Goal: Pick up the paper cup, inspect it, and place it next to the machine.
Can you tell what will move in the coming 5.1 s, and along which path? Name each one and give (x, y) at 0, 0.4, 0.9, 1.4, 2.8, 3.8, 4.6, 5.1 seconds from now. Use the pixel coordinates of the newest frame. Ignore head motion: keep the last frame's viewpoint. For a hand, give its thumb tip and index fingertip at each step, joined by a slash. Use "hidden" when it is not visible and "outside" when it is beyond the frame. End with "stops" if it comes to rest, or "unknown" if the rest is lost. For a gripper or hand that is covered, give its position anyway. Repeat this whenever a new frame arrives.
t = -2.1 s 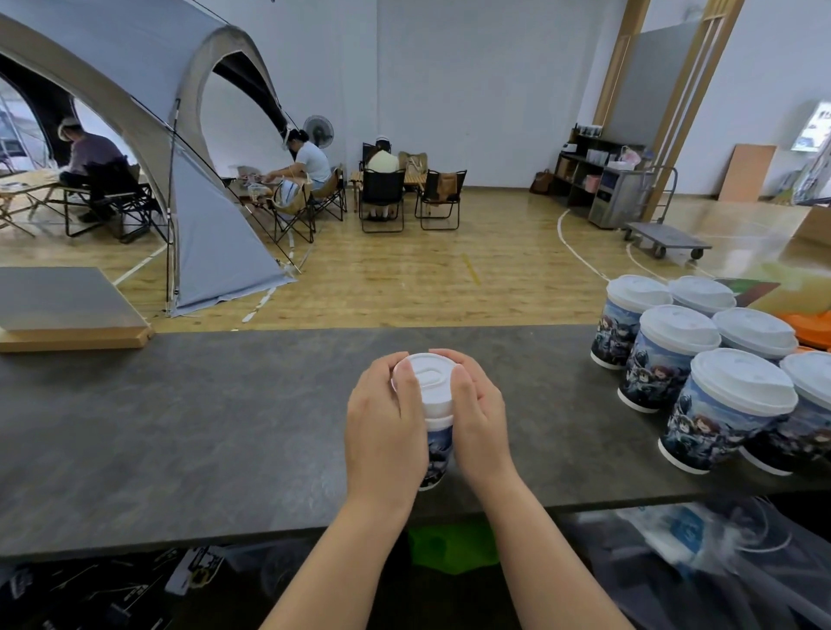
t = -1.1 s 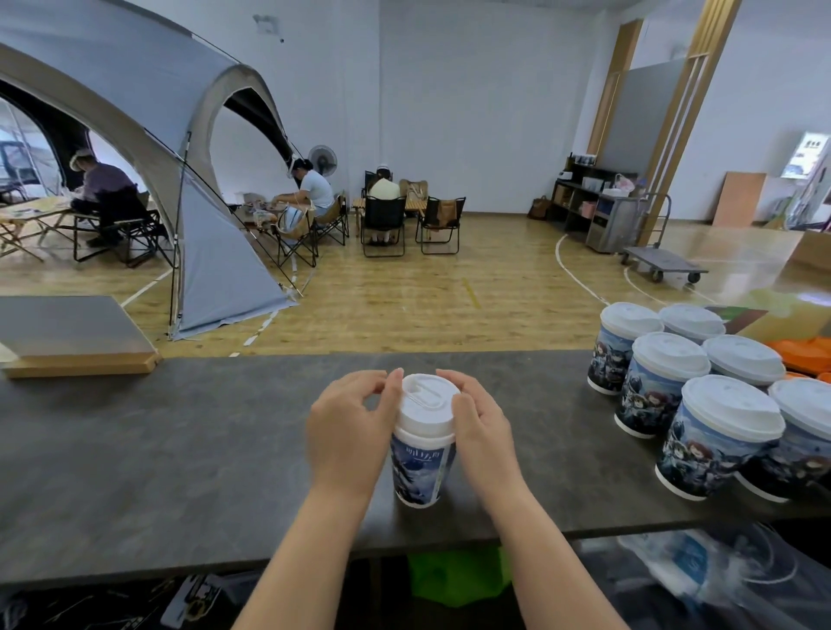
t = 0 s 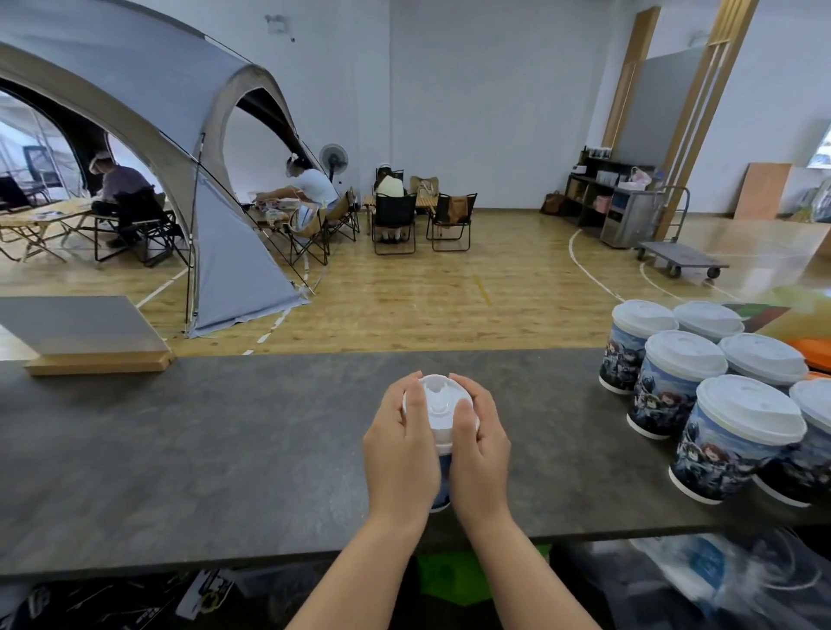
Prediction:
printed paper cup with white lid: (440, 435) (438, 440) (433, 432) (417, 423) (413, 419) (415, 415) (439, 416) (181, 472)
left hand: (409, 385)/(430, 373) (424, 414)/(415, 381) (427, 421)/(393, 369) (423, 436)/(384, 383) (413, 436)/(395, 392) (383, 419)/(386, 395) (430, 458)/(404, 405) (215, 503)/(199, 431)
right hand: (462, 398)/(446, 382) (460, 418)/(455, 384) (445, 428)/(460, 390) (437, 412)/(421, 409) (437, 426)/(444, 396) (435, 429)/(437, 403) (446, 429)/(448, 399) (252, 470)/(285, 420)

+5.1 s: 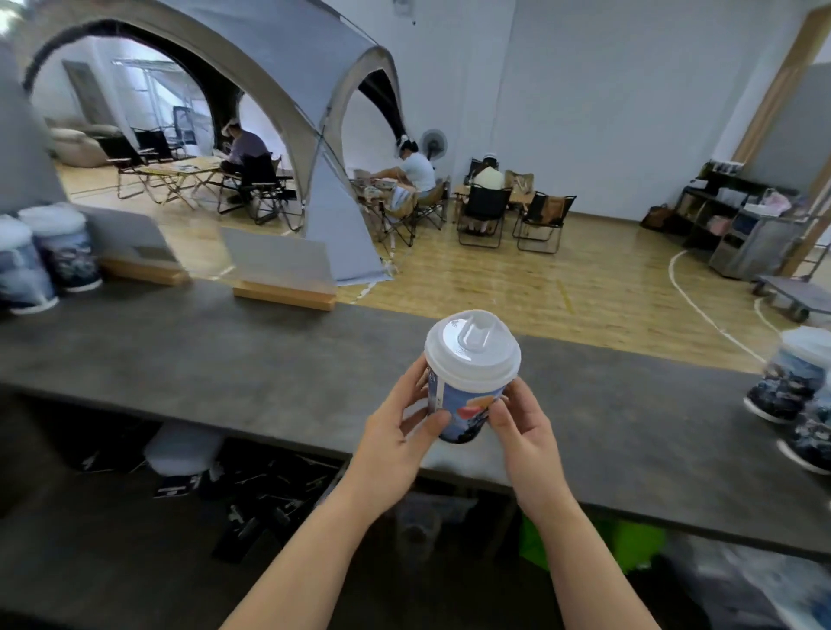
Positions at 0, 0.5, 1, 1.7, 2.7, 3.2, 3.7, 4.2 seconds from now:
printed paper cup with white lid: (469, 377) (18, 388) outside outside outside hidden hidden hidden
left hand: (450, 413)/(435, 355) (59, 414)/(59, 363) outside outside (11, 249)/(17, 237) (350, 353)/(361, 350) (788, 527)/outside outside
right hand: (485, 394)/(487, 365) (111, 403)/(129, 356) (13, 335)/(34, 301) outside (111, 298)/(103, 280) (424, 422)/(416, 392) outside outside

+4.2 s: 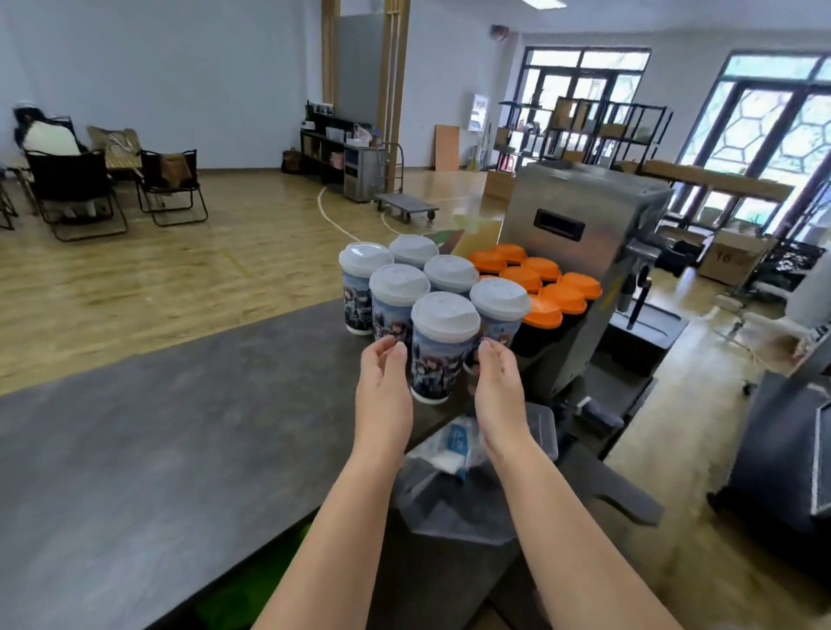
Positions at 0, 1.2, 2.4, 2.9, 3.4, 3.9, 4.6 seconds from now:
printed paper cup with white lid: (440, 347) (335, 368) (339, 374) (341, 369) (340, 368) (346, 377) (344, 377)
left hand: (398, 343)/(398, 332) (293, 351)/(274, 329) (303, 335)/(289, 328) (306, 351)/(300, 327) (310, 348)/(292, 331) (298, 340)/(305, 341) (304, 351)/(312, 329)
right hand: (483, 342)/(480, 335) (363, 334)/(343, 324) (356, 318)/(332, 315) (370, 322)/(334, 315) (365, 309)/(352, 315) (361, 325)/(330, 320) (360, 330)/(329, 328)

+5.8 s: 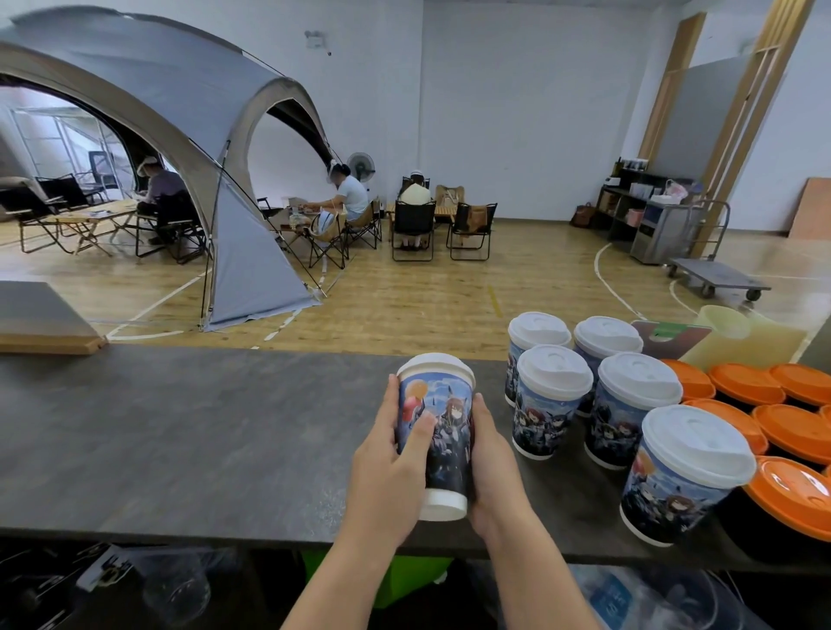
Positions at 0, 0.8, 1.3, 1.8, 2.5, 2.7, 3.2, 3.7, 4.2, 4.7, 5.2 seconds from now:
printed paper cup with white lid: (436, 435) (400, 439) (218, 473) outside outside outside outside outside outside stops
left hand: (425, 411)/(393, 367) (375, 435)/(361, 399) (174, 485)/(215, 449) outside outside outside outside outside outside outside outside
right hand: (468, 395)/(426, 407) (418, 446)/(426, 400) (241, 502)/(253, 441) outside outside outside outside outside outside outside outside

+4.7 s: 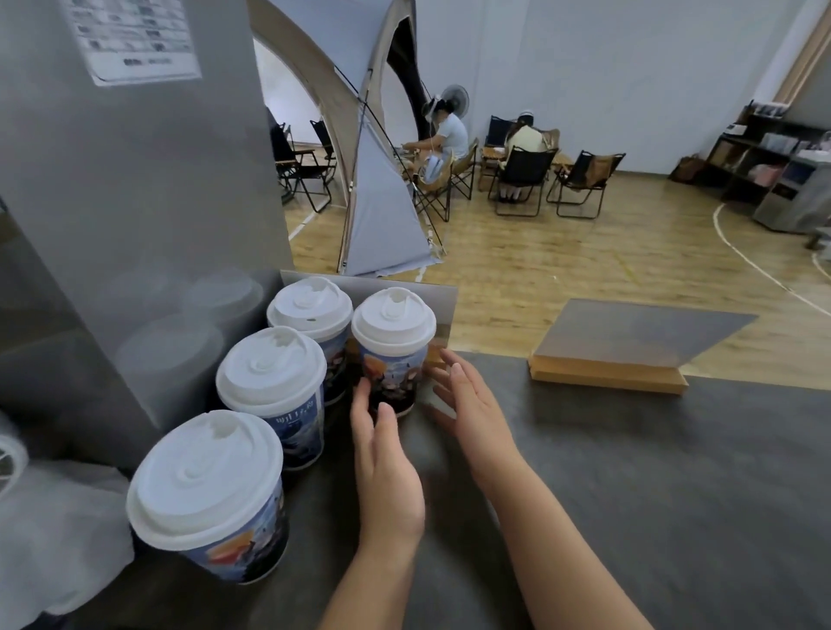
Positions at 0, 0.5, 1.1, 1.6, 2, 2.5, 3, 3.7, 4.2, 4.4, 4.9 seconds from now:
left hand: (383, 401)/(365, 371) (652, 458)/(629, 425) outside outside outside outside outside outside outside outside outside
right hand: (449, 361)/(435, 346) (773, 481)/(733, 464) unknown

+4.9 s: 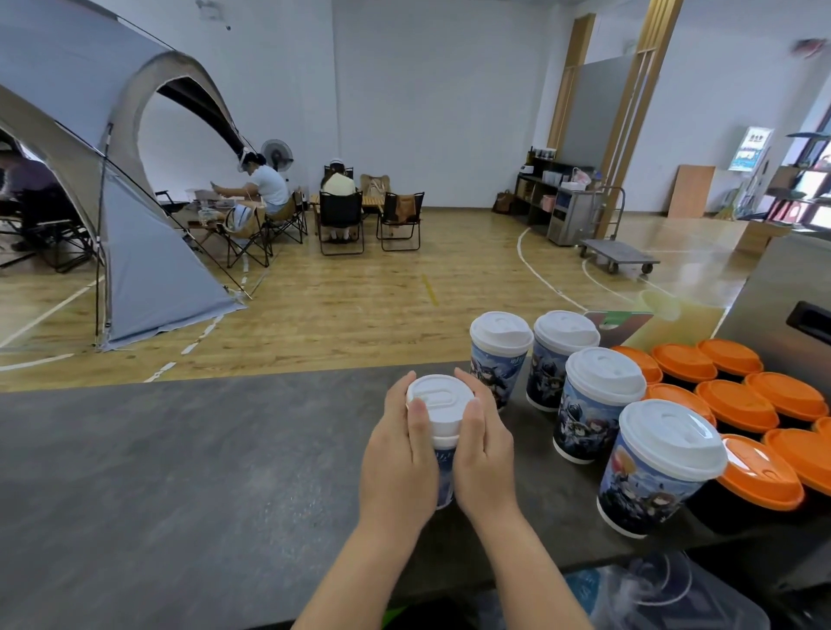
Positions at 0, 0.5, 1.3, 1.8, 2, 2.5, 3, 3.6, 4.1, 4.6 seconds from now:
printed paper cup with white lid: (440, 438) (442, 438) (423, 463) (427, 464) (425, 464) (405, 464) (414, 451) (369, 409) (397, 425) (393, 449)
left hand: (414, 396)/(420, 369) (408, 404)/(419, 376) (388, 398)/(420, 396) (379, 427)/(405, 400) (380, 428)/(405, 400) (355, 393)/(370, 372) (392, 459)/(373, 412) (390, 426)/(363, 393) (375, 439)/(401, 425) (407, 457)/(392, 435)
right hand: (475, 396)/(452, 370) (484, 403)/(458, 375) (472, 433)/(443, 405) (467, 426)/(435, 407) (464, 425)/(432, 406) (408, 442)/(408, 415) (438, 415)/(395, 425) (424, 423)/(410, 389) (426, 442)/(433, 406) (422, 486)/(436, 446)

